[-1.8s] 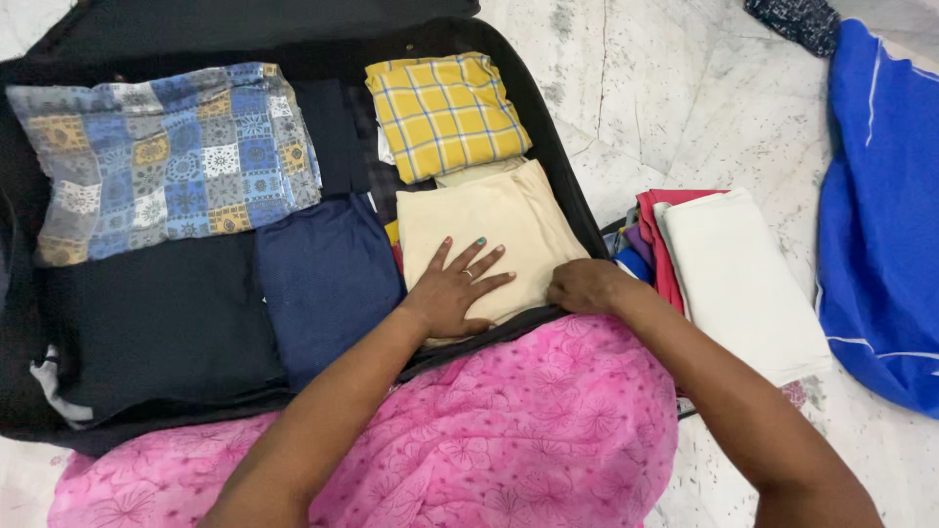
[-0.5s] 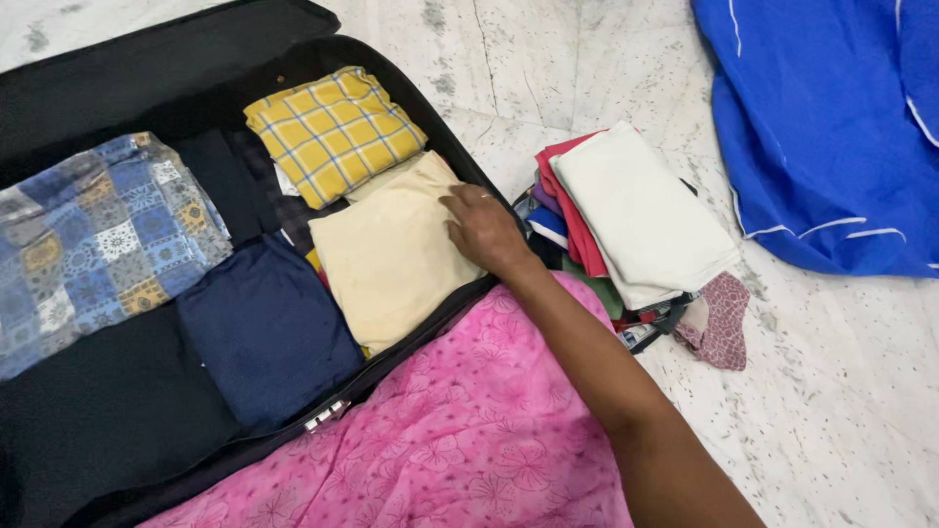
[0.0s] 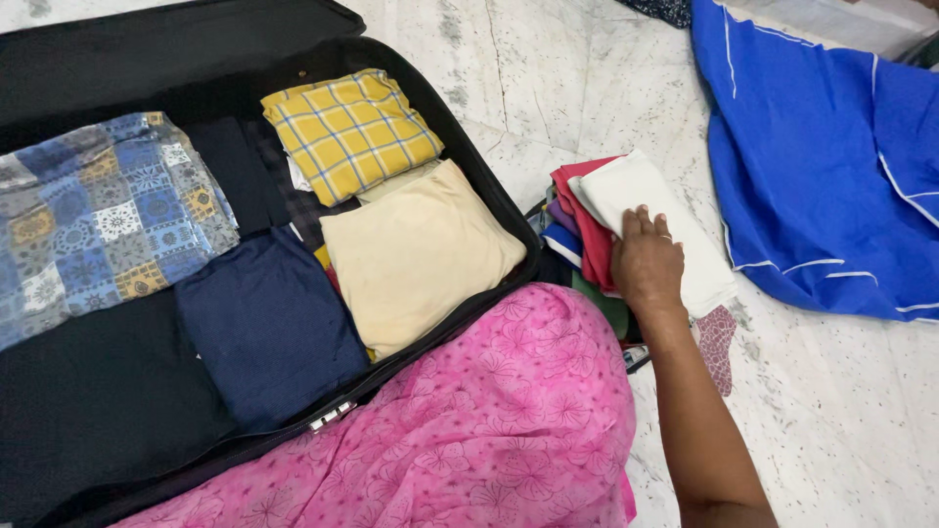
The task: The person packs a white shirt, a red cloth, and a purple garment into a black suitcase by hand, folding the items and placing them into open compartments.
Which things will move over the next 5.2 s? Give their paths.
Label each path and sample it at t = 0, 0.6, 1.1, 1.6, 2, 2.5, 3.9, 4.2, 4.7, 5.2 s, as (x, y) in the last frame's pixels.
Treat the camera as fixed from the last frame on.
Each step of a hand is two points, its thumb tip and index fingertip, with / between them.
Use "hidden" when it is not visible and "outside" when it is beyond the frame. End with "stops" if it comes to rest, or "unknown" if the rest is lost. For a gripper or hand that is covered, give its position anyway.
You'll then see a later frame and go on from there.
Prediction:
white shirt: (656, 232) (669, 215) (211, 338) (134, 391) (206, 358) (254, 345) (307, 322) (286, 334) (122, 426) (226, 330)
right hand: (618, 240)/(631, 213) (690, 191)/(694, 193) (346, 258)/(359, 250) (316, 274)/(300, 272) (401, 222)/(403, 207) (346, 284)/(342, 257) (333, 288)/(318, 247) (346, 261)/(337, 236) (373, 263)/(367, 219) (429, 206)/(430, 166)

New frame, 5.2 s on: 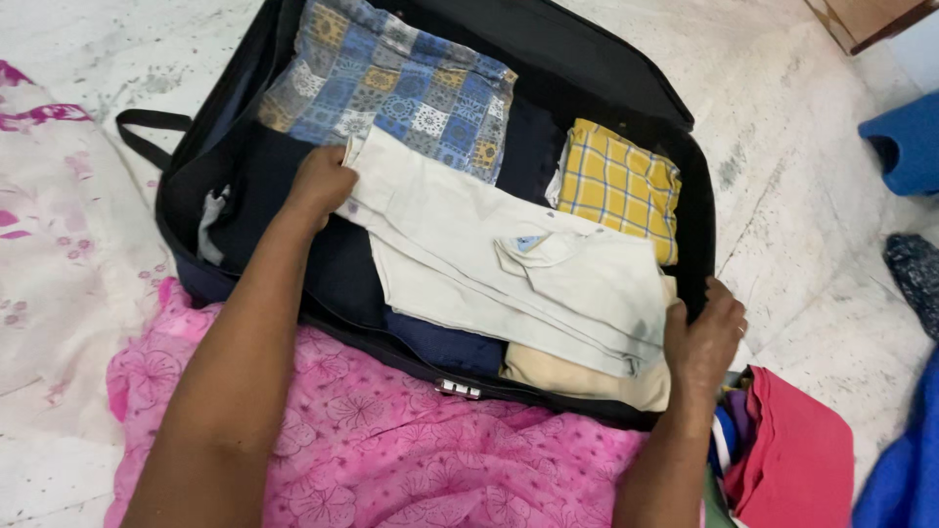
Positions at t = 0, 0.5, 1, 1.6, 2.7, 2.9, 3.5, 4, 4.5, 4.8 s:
white shirt: (506, 271) (509, 268) (606, 289) (614, 296) (524, 267) (525, 269) (528, 268) (540, 270) (604, 284) (632, 290)
left hand: (352, 176)/(363, 161) (357, 183)/(363, 170) (449, 196)/(456, 179) (558, 234)/(550, 223) (383, 190)/(349, 192) (394, 200)/(358, 208) (390, 188)/(378, 195) (423, 192)/(431, 191) (675, 244)/(665, 203) (744, 240)/(698, 246)
right hand: (675, 301)/(707, 276) (530, 265)/(543, 255) (844, 326)/(832, 302) (836, 324)/(825, 304) (649, 286)/(664, 280) (652, 285)/(668, 281) (646, 296)/(658, 293) (659, 285)/(653, 274) (668, 279)/(659, 246) (706, 281)/(683, 260)

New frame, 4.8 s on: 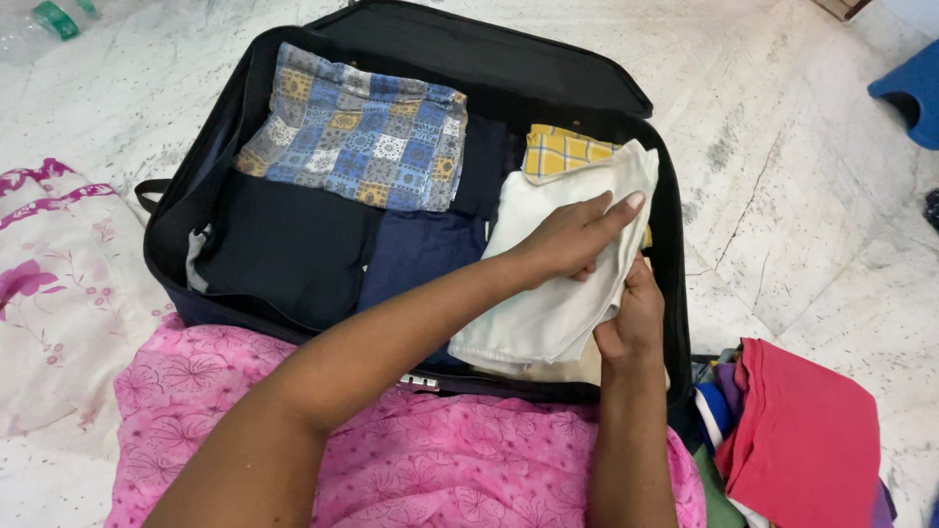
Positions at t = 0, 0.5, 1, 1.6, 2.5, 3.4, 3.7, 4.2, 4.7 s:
white shirt: (555, 271) (636, 275) (558, 293) (556, 289) (620, 226) (563, 292) (555, 288) (571, 287) (567, 288)
left hand: (637, 204)/(619, 223) (534, 196)/(561, 217) (470, 217)/(525, 239) (474, 217)/(526, 233) (594, 301)/(658, 291) (572, 374)/(589, 310) (572, 375)/(597, 307) (551, 278)/(579, 261) (517, 338)/(545, 320)
right hand: (621, 253)/(598, 236) (674, 273)/(682, 248) (500, 297)/(508, 286) (499, 289)/(504, 278) (818, 291)/(785, 275) (617, 301)/(627, 309) (615, 290)/(640, 276) (643, 279)/(659, 264) (662, 281)/(678, 272)

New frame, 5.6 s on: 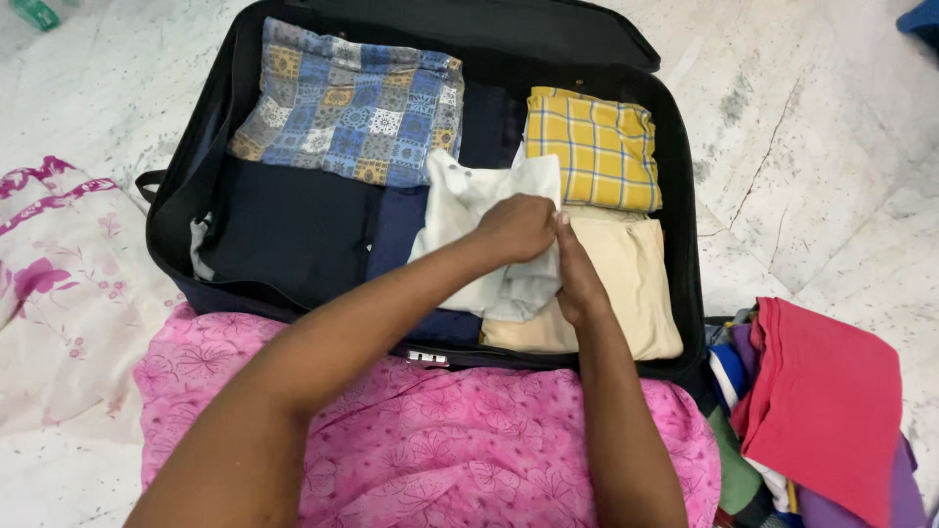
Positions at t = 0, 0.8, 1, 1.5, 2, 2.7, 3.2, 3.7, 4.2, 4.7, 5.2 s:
white shirt: (489, 239) (494, 233) (465, 247) (464, 252) (455, 244) (464, 244) (468, 245) (462, 253) (465, 252) (460, 255) (551, 259)
left hand: (553, 218)/(546, 219) (377, 167)/(378, 143) (287, 168)/(276, 147) (336, 183)/(308, 182) (339, 177)/(288, 131) (348, 216)/(333, 192) (354, 212)/(330, 175) (355, 208)/(334, 170) (362, 217)/(347, 184) (359, 220)/(349, 192) (474, 255)/(468, 216)
right hand: (564, 219)/(543, 214) (600, 238)/(590, 219) (636, 239)/(638, 229) (500, 265)/(504, 247) (498, 263)/(503, 246) (494, 275)/(497, 253) (485, 271)/(506, 254) (471, 264)/(483, 223) (455, 262)/(469, 235) (520, 220)/(522, 216) (809, 297)/(801, 257)

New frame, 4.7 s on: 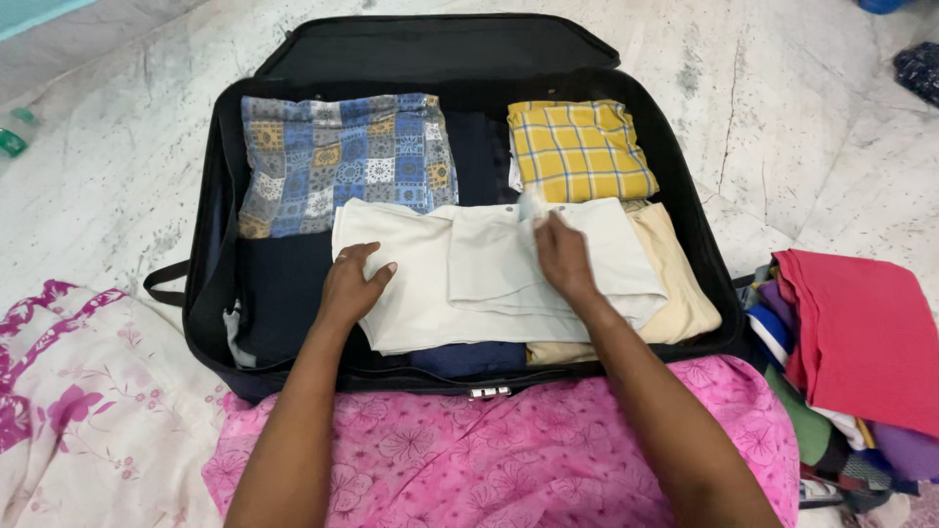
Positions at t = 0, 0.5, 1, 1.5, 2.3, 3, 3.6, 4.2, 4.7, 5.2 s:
white shirt: (491, 276) (580, 257) (575, 257) (535, 262) (483, 271) (540, 265) (534, 260) (534, 259) (543, 262) (553, 259)
left hand: (393, 268)/(375, 245) (512, 273)/(494, 238) (494, 230)/(485, 215) (318, 251)/(322, 249) (304, 253)/(304, 247) (393, 208)/(393, 225) (574, 266)/(576, 233) (535, 227)/(527, 190) (334, 198)/(334, 183) (567, 289)/(538, 248)
right hand: (544, 229)/(543, 225) (839, 231)/(818, 196) (831, 219)/(810, 186) (820, 224)/(795, 181) (800, 179)/(771, 176) (768, 193)/(787, 184) (762, 189)/(787, 179) (768, 185)/(795, 178) (761, 190)/(790, 182) (778, 183)/(810, 173)

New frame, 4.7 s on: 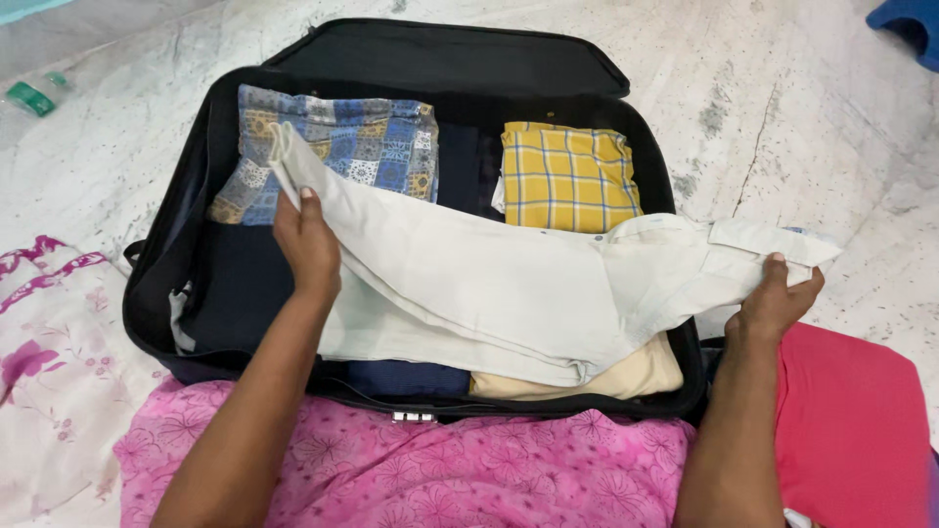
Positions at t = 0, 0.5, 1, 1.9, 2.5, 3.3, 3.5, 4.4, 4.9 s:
white shirt: (528, 290) (541, 288) (466, 279) (450, 286) (443, 283) (444, 279) (435, 288) (437, 284) (445, 286)
left hand: (313, 187)/(318, 172) (544, 325)/(525, 276) (455, 237)/(475, 257) (409, 255)/(393, 235) (403, 223)/(407, 215) (411, 240)/(396, 224) (374, 225)/(358, 216) (320, 243)/(300, 238) (344, 238)/(329, 223)
right hand: (774, 259)/(808, 256) (793, 256)/(831, 251) (553, 236)/(589, 208) (549, 278)/(586, 242) (544, 316)/(547, 249) (558, 353)/(558, 288) (520, 345)/(529, 282) (551, 316)/(540, 266) (582, 324)/(579, 275)

